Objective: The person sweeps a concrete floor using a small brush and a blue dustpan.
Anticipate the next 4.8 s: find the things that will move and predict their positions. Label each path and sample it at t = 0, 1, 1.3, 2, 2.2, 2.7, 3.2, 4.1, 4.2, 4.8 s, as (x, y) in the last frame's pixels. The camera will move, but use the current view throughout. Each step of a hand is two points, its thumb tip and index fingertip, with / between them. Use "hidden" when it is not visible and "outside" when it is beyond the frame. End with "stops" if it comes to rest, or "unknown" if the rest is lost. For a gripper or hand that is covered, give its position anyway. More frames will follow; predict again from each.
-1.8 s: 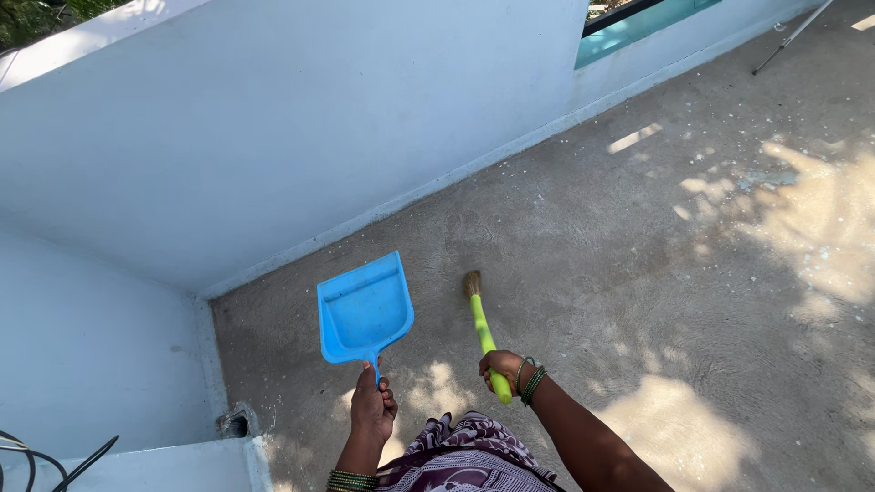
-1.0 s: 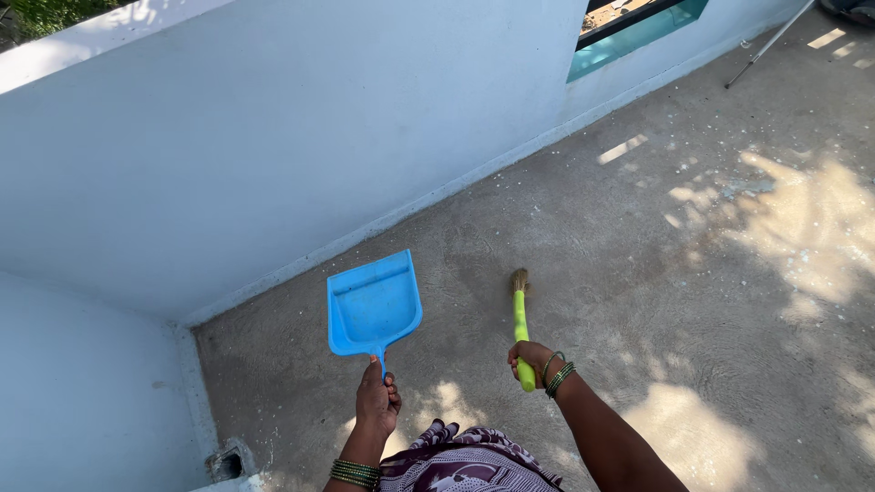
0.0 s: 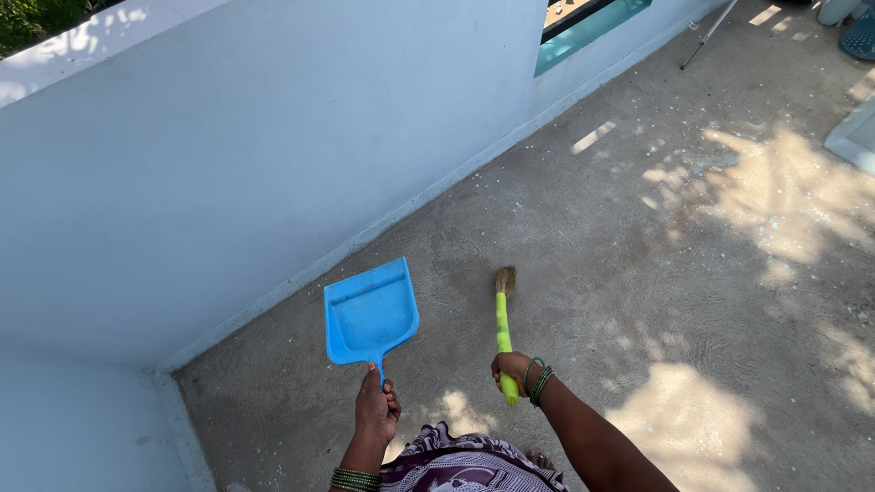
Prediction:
blue plastic dustpan: (370, 314) (391, 298) (404, 287) (435, 278) (437, 275) (441, 280) (436, 272) (438, 268) (440, 269) (451, 264)
brush with lime green handle: (503, 331) (499, 320) (487, 308) (530, 311) (497, 309) (596, 288) (517, 311) (513, 305) (516, 303) (563, 301)
left hand: (371, 365)/(383, 362) (390, 346)/(399, 344) (405, 335)/(415, 335) (434, 324)/(444, 325) (437, 322)/(446, 322) (439, 326)/(451, 328) (435, 318)/(445, 319) (438, 315)/(447, 315) (439, 316)/(447, 315) (451, 307)/(460, 308)
right hand: (492, 371)/(495, 370) (496, 360)/(498, 360) (498, 348)/(502, 349) (527, 349)/(528, 347) (513, 347)/(516, 345) (575, 312)/(580, 312) (521, 344)/(527, 342) (520, 338)/(525, 337) (523, 337)/(529, 336) (545, 331)/(547, 329)

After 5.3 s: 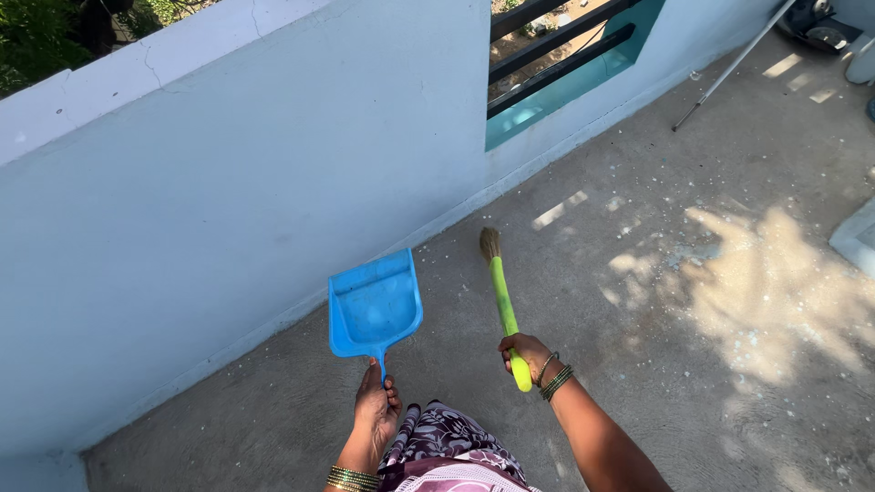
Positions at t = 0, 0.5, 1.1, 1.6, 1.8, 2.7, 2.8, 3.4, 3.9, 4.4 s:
blue plastic dustpan: (375, 306) (360, 275) (335, 273) (288, 301) (286, 309) (333, 301) (347, 296) (362, 316) (331, 412) outside
brush with lime green handle: (505, 306) (473, 280) (488, 252) (386, 287) (385, 287) (428, 304) (464, 287) (482, 304) (451, 360) (433, 412)
left hand: (372, 358)/(385, 356) (365, 323)/(378, 322) (343, 319)/(357, 318) (299, 349)/(316, 344) (298, 358)/(315, 349) (344, 355)/(359, 347) (356, 347)/(372, 339) (377, 367)/(391, 359) (355, 467)/(372, 447) outside
right hand: (501, 345)/(506, 346) (476, 315)/(479, 314) (481, 280)/(486, 283) (398, 318)/(403, 319) (403, 316)/(408, 318) (450, 337)/(453, 337) (474, 319)/(477, 319) (481, 344)/(482, 339) (459, 394)/(462, 393) (451, 434)/(457, 434)

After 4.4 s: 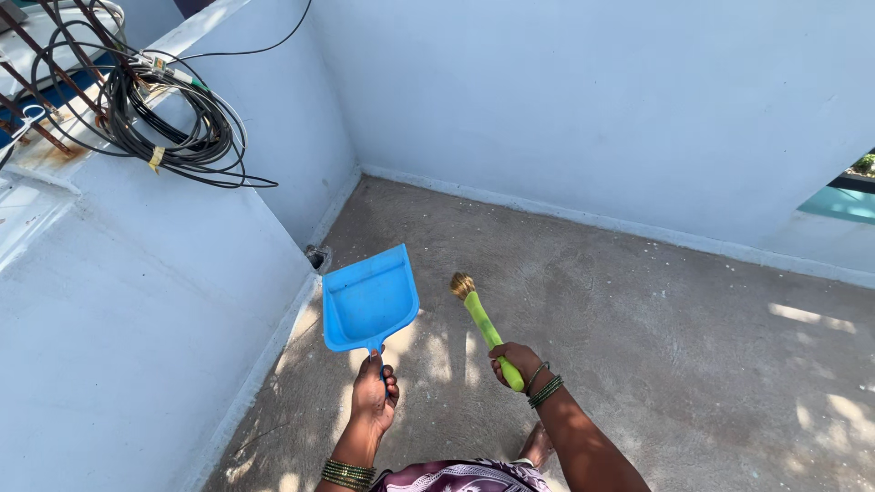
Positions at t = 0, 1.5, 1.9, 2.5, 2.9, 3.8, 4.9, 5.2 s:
blue plastic dustpan: (370, 302) (436, 308) (408, 324) (347, 303) (320, 281) (286, 293) (339, 257) (351, 247)
brush with lime green handle: (488, 329) (591, 389) (516, 367) (490, 334) (421, 311) (402, 306) (422, 294) (477, 269)
left hand: (373, 352)/(385, 347) (439, 360)/(445, 357) (417, 374)/(419, 364) (354, 350)/(361, 344) (328, 326)/(335, 327) (296, 340)/(302, 338) (346, 301)/(353, 305) (354, 288)/(361, 292)
right hand: (490, 353)/(494, 357) (573, 396)/(575, 400) (524, 391)/(524, 393) (480, 355)/(485, 357) (430, 334)/(435, 335) (407, 329)/(411, 331) (433, 318)/(432, 316) (473, 294)/(476, 295)

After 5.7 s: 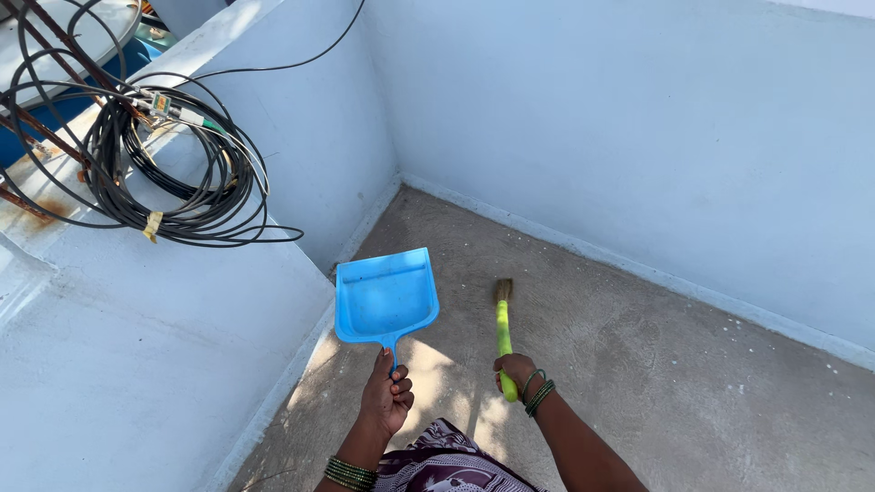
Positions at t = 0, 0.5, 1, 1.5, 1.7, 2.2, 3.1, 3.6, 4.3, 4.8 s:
blue plastic dustpan: (386, 298) (338, 290) (341, 287) (347, 285) (350, 291) (324, 299) (309, 308) (312, 303) (399, 291) (504, 320)
brush with lime green handle: (503, 336) (464, 311) (435, 322) (487, 315) (517, 329) (433, 316) (415, 315) (447, 310) (454, 338) (564, 406)
left hand: (387, 349)/(392, 343) (338, 342)/(343, 339) (335, 336)/(343, 331) (343, 334)/(351, 331) (348, 338)/(355, 335) (328, 348)/(337, 345) (315, 363)/(322, 357) (314, 358)/(321, 356) (384, 341)/(391, 344) (472, 362)/(479, 360)
right hand: (494, 364)/(497, 365) (461, 339)/(464, 341) (435, 350)/(440, 350) (475, 341)/(479, 342) (497, 344)/(501, 346) (433, 343)/(436, 342) (418, 347)/(420, 342) (439, 340)/(444, 337) (445, 355)/(447, 355) (546, 429)/(548, 432)

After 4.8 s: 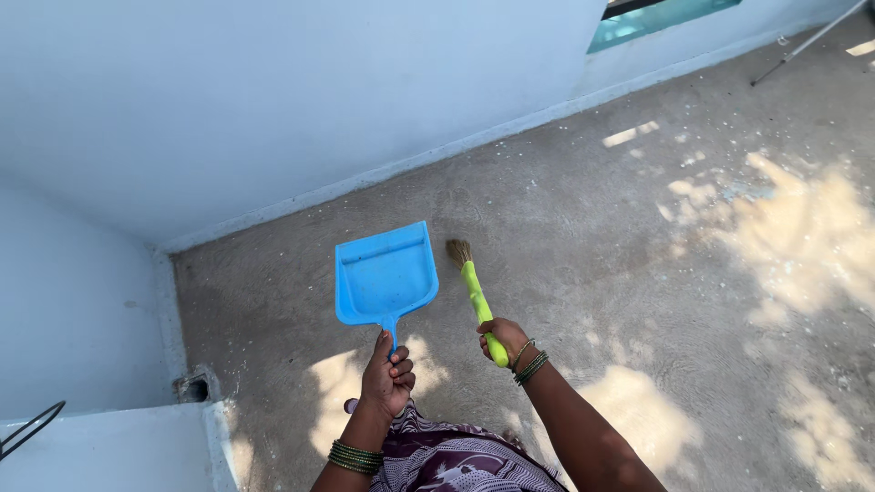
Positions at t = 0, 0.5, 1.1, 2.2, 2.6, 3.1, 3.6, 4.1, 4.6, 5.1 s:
blue plastic dustpan: (386, 277) (412, 276) (391, 279) (359, 289) (378, 283) (380, 284) (370, 285) (384, 288) (374, 299) (365, 331)
brush with lime green handle: (479, 301) (513, 306) (482, 287) (503, 311) (459, 321) (516, 316) (452, 315) (497, 318) (493, 298) (462, 329)
left hand: (385, 333)/(391, 325) (409, 331)/(415, 328) (389, 335)/(395, 331) (358, 345)/(365, 341) (375, 338)/(381, 332) (377, 339)/(384, 335) (369, 341)/(375, 339) (382, 343)/(388, 341) (378, 354)/(385, 350) (377, 388)/(386, 393)
right hand: (479, 328)/(481, 328) (504, 327)/(508, 327) (491, 317)/(487, 312) (495, 334)/(498, 335) (468, 341)/(469, 342) (507, 340)/(510, 342) (460, 343)/(457, 335) (489, 344)/(493, 344) (500, 325)/(501, 327) (474, 358)/(475, 359)

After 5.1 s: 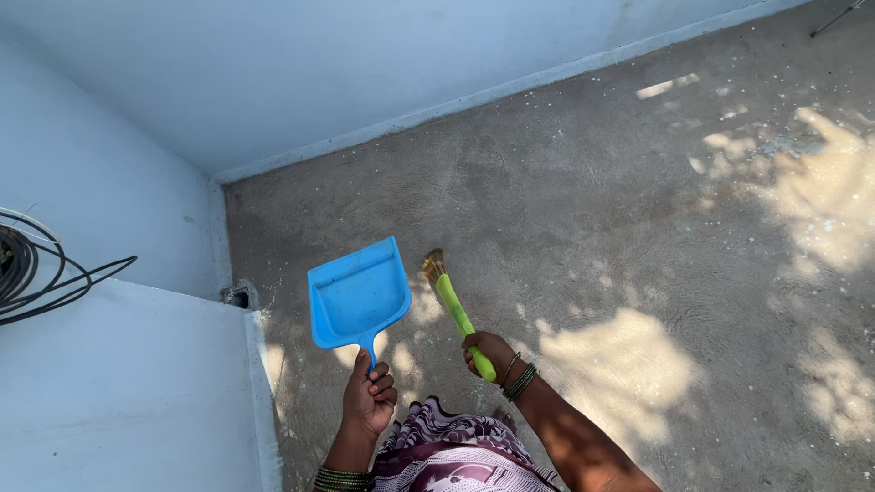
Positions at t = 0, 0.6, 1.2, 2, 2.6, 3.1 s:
blue plastic dustpan: (360, 297) (331, 313) (261, 321) (316, 317) (339, 341) (270, 375)
brush with lime green handle: (458, 313) (502, 307) (375, 328) (423, 344) (501, 345) (455, 353)
left hand: (361, 352)/(371, 359) (337, 372)/(345, 366) (265, 382)/(277, 373) (319, 379)/(329, 368) (342, 404)/(350, 391) (276, 446)/(287, 430)
right hand: (465, 343)/(466, 344) (497, 335)/(499, 334) (389, 357)/(389, 347) (435, 366)/(437, 366) (496, 374)/(501, 377) (443, 395)/(449, 391)

